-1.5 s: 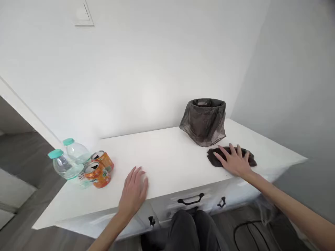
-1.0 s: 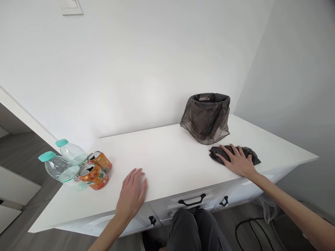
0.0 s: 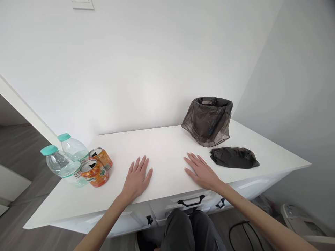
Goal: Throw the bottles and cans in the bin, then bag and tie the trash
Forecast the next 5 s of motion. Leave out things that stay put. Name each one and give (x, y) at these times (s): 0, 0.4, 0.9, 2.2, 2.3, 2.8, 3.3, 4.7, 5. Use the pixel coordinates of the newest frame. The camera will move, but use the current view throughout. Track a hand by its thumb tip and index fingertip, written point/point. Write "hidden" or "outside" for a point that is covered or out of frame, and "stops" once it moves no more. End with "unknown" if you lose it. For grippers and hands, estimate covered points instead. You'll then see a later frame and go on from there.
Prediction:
left hand: (152, 171)/(149, 159) (152, 171)/(150, 159) (149, 173)/(149, 162) (143, 181)/(143, 169) (142, 182)/(143, 169) (140, 182)/(142, 170) (141, 181)/(142, 169) (57, 155)/(42, 142) (45, 144)/(46, 144)
right hand: (186, 170)/(183, 158) (187, 170)/(184, 158) (192, 162)/(187, 151) (203, 152)/(206, 134) (205, 156)/(206, 149) (196, 162)/(194, 164) stops

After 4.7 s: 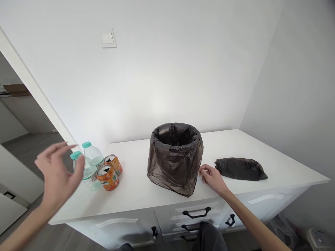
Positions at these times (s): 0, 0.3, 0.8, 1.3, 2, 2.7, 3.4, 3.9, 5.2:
clear bottle with teal cap: (88, 173) (88, 173) (116, 150) (161, 113) hidden hidden hidden hidden hidden
clear bottle with teal cap: (94, 157) (94, 157) (94, 157) (94, 157) (94, 157) (94, 157) (150, 116) (185, 140) (185, 140)
orange soda can: (114, 165) (114, 165) (114, 165) (114, 165) (114, 165) (114, 165) (114, 165) (114, 165) (122, 168)
left hand: (90, 158)/(81, 147) (80, 148)/(79, 149) unknown

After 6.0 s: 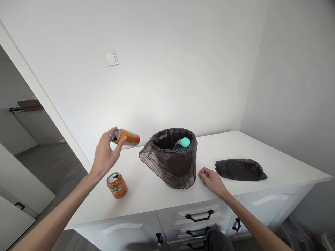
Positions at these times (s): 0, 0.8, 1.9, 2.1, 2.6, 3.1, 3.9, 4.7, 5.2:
translucent black bin liner: (172, 159) (172, 159) (172, 159) (172, 159) (166, 164) (162, 134) (166, 129) (164, 127) (163, 123)
orange soda can: (127, 138) (166, 145) (166, 145) (166, 145) (166, 145) hidden hidden hidden hidden
orange soda can: (117, 185) (118, 187) (142, 124) stops
left hand: (124, 139)/(117, 128) (125, 184)/(124, 174) (161, 132)/(160, 129) (159, 141)/(162, 135) (141, 152)/(146, 158) (132, 119)/(126, 119) (127, 123)/(123, 119) (139, 127)/(136, 125) (150, 130)/(152, 133)
right hand: (201, 175)/(200, 178) (201, 175)/(199, 178) (202, 171)/(200, 174) (200, 172)/(197, 174) (192, 144)/(192, 140) (185, 95)/(193, 86) (175, 89)/(182, 83) (172, 81)/(179, 76) (156, 84)/(159, 75)

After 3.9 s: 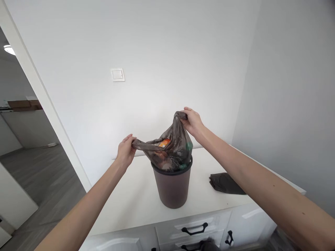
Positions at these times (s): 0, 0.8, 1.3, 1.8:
left hand: (136, 139)/(132, 135) (147, 143)/(143, 140) (158, 148)/(159, 149) (171, 142)/(168, 140)
right hand: (180, 113)/(186, 109) (177, 105)/(183, 102) (164, 107)/(167, 102) (146, 123)/(148, 119)

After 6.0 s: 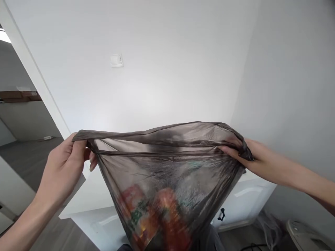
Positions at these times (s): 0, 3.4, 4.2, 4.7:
translucent black bin liner: (167, 185) (226, 201) (180, 162) (171, 172)
left hand: (90, 137)/(89, 155) (169, 171)/(163, 180) (151, 143)/(146, 148) (150, 147)/(141, 155)
right hand: (222, 151)/(220, 154) (309, 102)/(319, 134) (189, 91)/(199, 101) (180, 108)/(189, 117)

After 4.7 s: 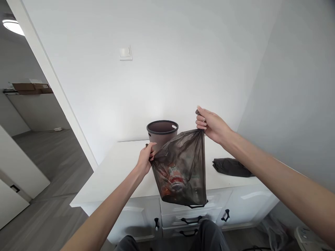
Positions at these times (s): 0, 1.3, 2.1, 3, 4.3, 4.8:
translucent black bin liner: (181, 170) (186, 171) (183, 172) (182, 175) (177, 180) (178, 183)
left hand: (157, 143)/(149, 150) (165, 153)/(164, 156) (152, 151)/(151, 154) (154, 147)/(153, 152) (166, 153)/(161, 163) (168, 156)/(164, 163)
right hand: (194, 104)/(202, 114) (206, 150)/(210, 140) (204, 133)/(196, 134) (190, 139)/(183, 141) (170, 151)/(176, 157) (176, 147)/(182, 153)

